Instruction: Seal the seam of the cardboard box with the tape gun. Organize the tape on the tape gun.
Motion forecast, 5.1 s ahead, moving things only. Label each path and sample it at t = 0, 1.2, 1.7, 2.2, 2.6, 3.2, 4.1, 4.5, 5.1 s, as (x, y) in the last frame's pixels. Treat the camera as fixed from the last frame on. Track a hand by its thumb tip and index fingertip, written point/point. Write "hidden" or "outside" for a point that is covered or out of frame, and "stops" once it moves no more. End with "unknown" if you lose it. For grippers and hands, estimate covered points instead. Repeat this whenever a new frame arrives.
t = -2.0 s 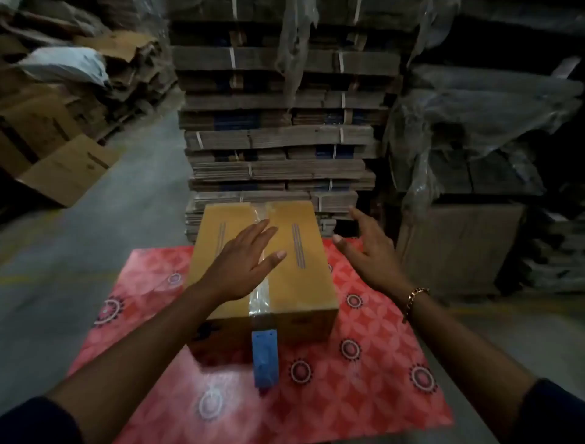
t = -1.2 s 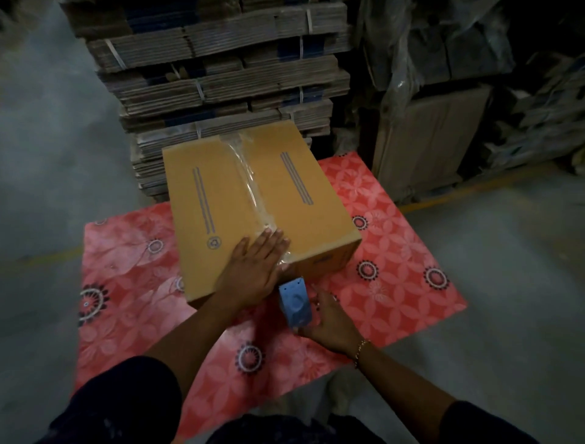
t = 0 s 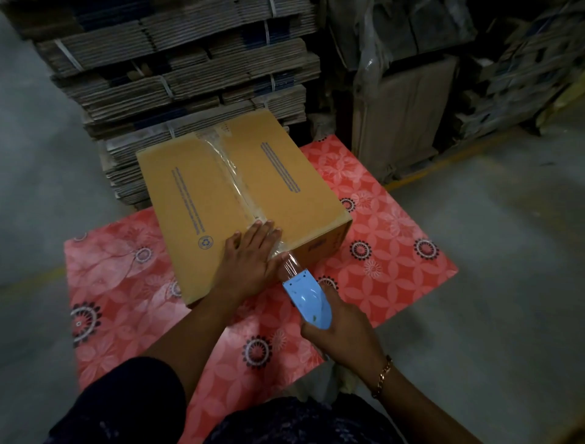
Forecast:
blue tape gun with clear tape roll: (310, 300) (331, 332) (340, 334) (338, 337) (339, 335) (343, 328) (369, 313) (393, 268) (366, 202)
left hand: (284, 251)/(277, 230) (284, 261)/(272, 233) (281, 259)/(276, 231) (283, 275)/(275, 235) (294, 254)/(274, 237) (286, 265)/(275, 235) (352, 340)/(352, 252) (382, 244)/(378, 275) (341, 205)/(371, 197)
right hand: (302, 325)/(311, 284) (317, 324)/(325, 322) (326, 327)/(333, 320) (323, 328)/(329, 320) (325, 328)/(330, 316) (326, 321)/(333, 309) (342, 304)/(342, 267) (399, 196)/(373, 219) (410, 275)/(401, 233)

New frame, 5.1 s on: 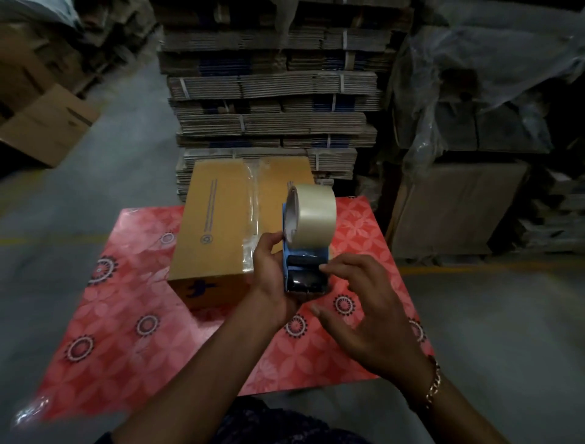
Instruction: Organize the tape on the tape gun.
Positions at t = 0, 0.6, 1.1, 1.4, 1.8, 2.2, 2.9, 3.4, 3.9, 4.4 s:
blue tape gun with clear tape roll: (308, 236) (302, 216) (305, 213) (309, 203) (308, 199) (309, 199) (301, 197) (302, 194) (306, 196) (310, 197)
left hand: (290, 232)/(326, 239) (289, 228)/(313, 228) (292, 220)/(318, 221) (300, 219)/(321, 215) (303, 234)/(319, 209) (302, 232)/(323, 210) (296, 225)/(317, 206) (299, 225)/(317, 205) (299, 225)/(317, 203) (300, 230)/(317, 204)
right hand: (315, 306)/(322, 268) (326, 259)/(319, 250) (333, 269)/(323, 264) (336, 267)/(324, 260) (327, 256)/(322, 248) (340, 247)/(338, 218) (328, 242)/(331, 224) (317, 246)/(317, 248) (323, 241)/(327, 244) (322, 242)/(328, 245)

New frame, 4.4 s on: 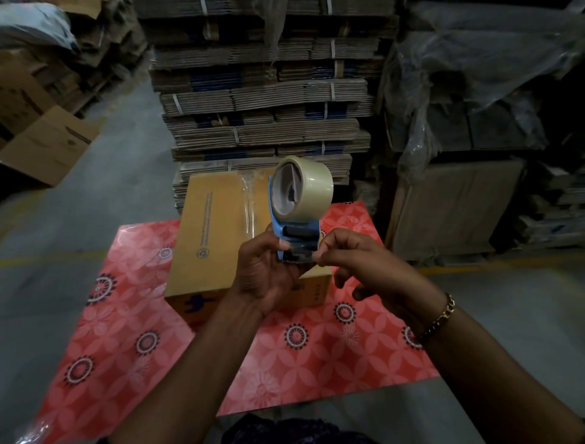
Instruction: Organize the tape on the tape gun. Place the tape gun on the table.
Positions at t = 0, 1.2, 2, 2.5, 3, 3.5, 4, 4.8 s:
blue tape gun with clear tape roll: (300, 209) (299, 208) (308, 214) (321, 225) (356, 300) (354, 290) (366, 260) (361, 262)
left hand: (290, 243)/(308, 215) (292, 241)/(307, 213) (297, 234)/(314, 219) (293, 219)/(318, 220) (355, 269)/(347, 261) (359, 249)/(348, 255) (327, 252)/(325, 249) (328, 253)/(326, 250)
right hand: (313, 254)/(319, 257) (306, 256)/(322, 251) (310, 260)/(303, 272) (351, 275)/(333, 279) (370, 287)/(359, 257) (372, 282)/(364, 290) (376, 271)/(372, 271) (368, 265)/(384, 261)

